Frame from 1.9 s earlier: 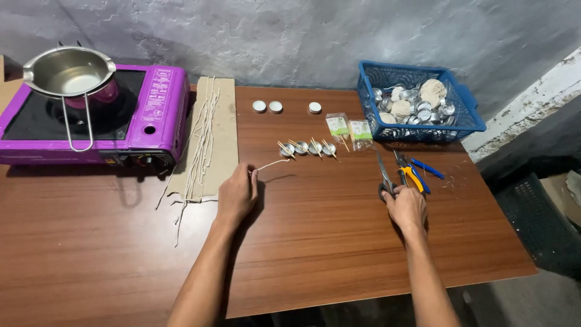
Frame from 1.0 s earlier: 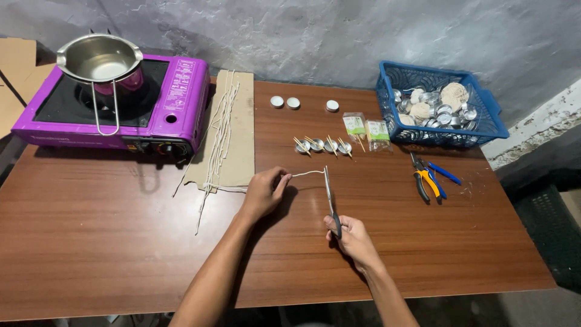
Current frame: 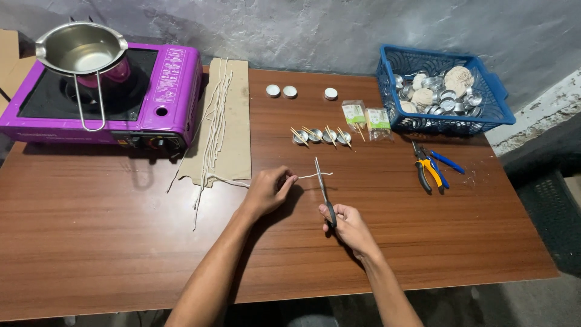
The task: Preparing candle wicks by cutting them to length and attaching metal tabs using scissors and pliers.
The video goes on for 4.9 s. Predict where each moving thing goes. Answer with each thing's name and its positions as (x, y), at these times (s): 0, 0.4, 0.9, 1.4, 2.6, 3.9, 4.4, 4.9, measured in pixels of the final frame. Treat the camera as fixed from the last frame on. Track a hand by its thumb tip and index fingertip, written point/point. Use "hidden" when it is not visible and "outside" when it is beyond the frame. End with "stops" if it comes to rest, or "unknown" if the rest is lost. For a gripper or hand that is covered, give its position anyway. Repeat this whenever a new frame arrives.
black-handled scissors: (326, 198) (326, 198) (327, 199) (328, 199) (404, 195) (411, 194) stops
long white wick string: (278, 182) (279, 182) (280, 183) (280, 183) (234, 164) (237, 143) stops
left hand: (294, 179)/(292, 178) (295, 180)/(293, 179) (298, 181)/(295, 179) (300, 180)/(296, 178) (241, 145)/(238, 146) (269, 156)/(263, 153) stops
right hand: (319, 204)/(324, 217) (318, 205)/(324, 219) (321, 205)/(326, 224) (324, 205)/(328, 223) (402, 207)/(409, 212) (381, 164)/(376, 158) (374, 152)/(375, 153) (365, 148)/(358, 133)

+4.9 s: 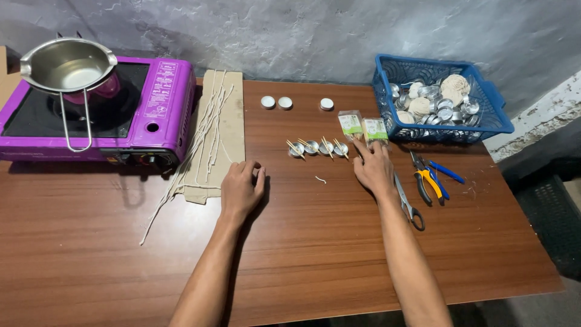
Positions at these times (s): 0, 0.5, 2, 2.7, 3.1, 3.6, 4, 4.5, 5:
pair of wooden toothpicks: hidden hidden (361, 154) (364, 167) (365, 171) (341, 169) (308, 195) stops
left hand: (263, 170)/(258, 168) (264, 170)/(258, 169) (264, 170)/(258, 171) (261, 169)/(258, 169) (258, 170)/(257, 169) (265, 172)/(265, 171) (300, 201)/(301, 196) stops
right hand: (361, 160)/(354, 143) (358, 157)/(353, 141) (359, 158)/(366, 154) (372, 175)/(380, 171) (376, 179)/(376, 179) (347, 173)/(347, 172) (316, 194)/(314, 193) (317, 192)/(315, 188) (313, 197)/(307, 186)

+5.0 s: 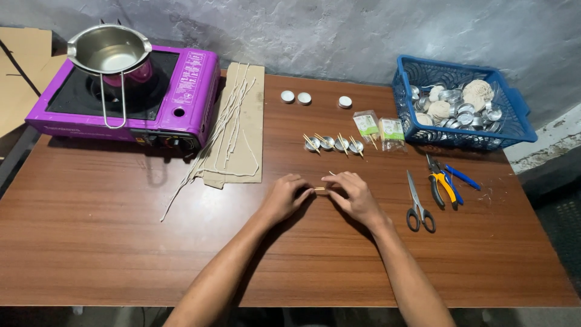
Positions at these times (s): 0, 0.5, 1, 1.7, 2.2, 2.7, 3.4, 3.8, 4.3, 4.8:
short white wick piece: (332, 174) (332, 174) (332, 174) (332, 174) (332, 174) (332, 174) (336, 173) (340, 170) (331, 176) (324, 182)
pair of wooden toothpicks: (320, 189) (319, 192) (319, 192) (320, 185) (319, 187) (324, 181) stops
right hand: (327, 191)/(322, 180) (326, 194)/(320, 183) (323, 194)/(319, 185) (328, 186)/(325, 182) (329, 187)/(325, 183) (338, 182)/(338, 177) (341, 178)/(341, 176) (342, 173)/(341, 172) (332, 180)/(332, 178) (321, 187)/(322, 182)

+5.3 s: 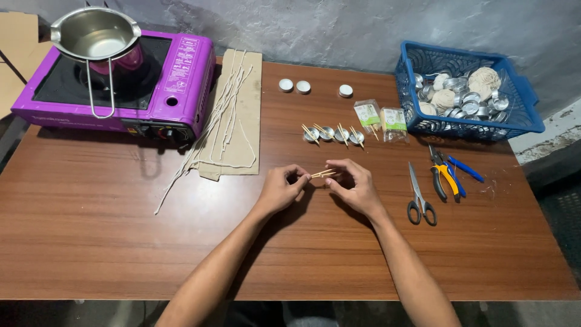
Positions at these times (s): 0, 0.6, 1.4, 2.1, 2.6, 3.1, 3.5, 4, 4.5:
left hand: (307, 176)/(309, 175) (309, 179)/(309, 179) (309, 178)/(309, 179) (307, 179)/(308, 179) (307, 178)/(309, 179) (312, 183)/(316, 180) (312, 185)/(311, 188) stops
right hand: (326, 180)/(327, 164) (324, 182)/(322, 173) (324, 183)/(322, 170) (330, 182)/(325, 176) (326, 181)/(324, 180) stops

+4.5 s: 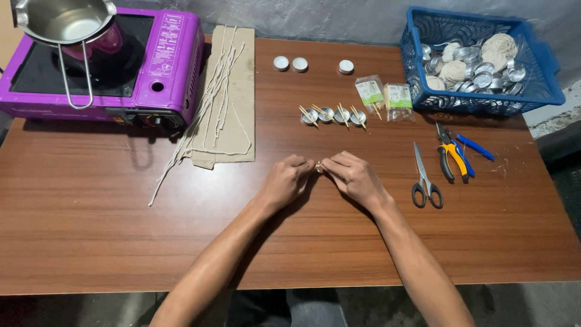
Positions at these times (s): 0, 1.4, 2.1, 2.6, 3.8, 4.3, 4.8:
pair of wooden toothpicks: (319, 165) (323, 162) (322, 165) (324, 160) (325, 160) (328, 161) (332, 161)
thin metal wire: (501, 166) (501, 166) (501, 166) (501, 166) (490, 161) (499, 186) (515, 192)
left hand: (311, 173)/(311, 175) (311, 169)/(312, 172) (310, 169)/(309, 173) (311, 166)/(312, 169) (314, 170)/(315, 170) (317, 171)/(320, 170) (324, 174)/(329, 170)
right hand: (326, 170)/(321, 167) (328, 165)/(322, 155) (326, 167)/(325, 165) (339, 159)/(339, 150) (438, 128)/(437, 124) (405, 135)/(396, 132) (363, 157)/(358, 151)

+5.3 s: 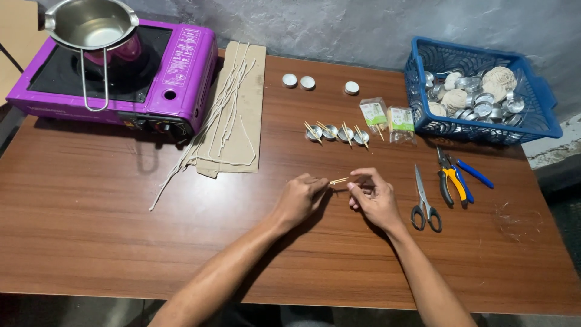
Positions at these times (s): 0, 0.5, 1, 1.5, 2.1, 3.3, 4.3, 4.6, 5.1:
short white wick piece: (333, 183) (336, 186) (336, 187) (338, 187) (338, 189) (332, 202) (329, 199) (328, 195) (335, 210)
pair of wooden toothpicks: (337, 182) (338, 185) (338, 186) (341, 186) (343, 188) (335, 201) (332, 198) (334, 194) (343, 208)
left hand: (326, 193)/(328, 193) (326, 193)/(328, 195) (328, 194)/(329, 196) (327, 193)/(329, 194) (331, 195)/(331, 197) (325, 201)/(330, 204) (322, 200)/(326, 200) (323, 198)/(327, 199) (330, 211)/(335, 213)
right hand: (352, 186)/(352, 174) (347, 189)/(339, 181) (345, 190)/(340, 180) (344, 193)/(342, 182) (343, 192)/(341, 186) (340, 204)/(337, 200) stops

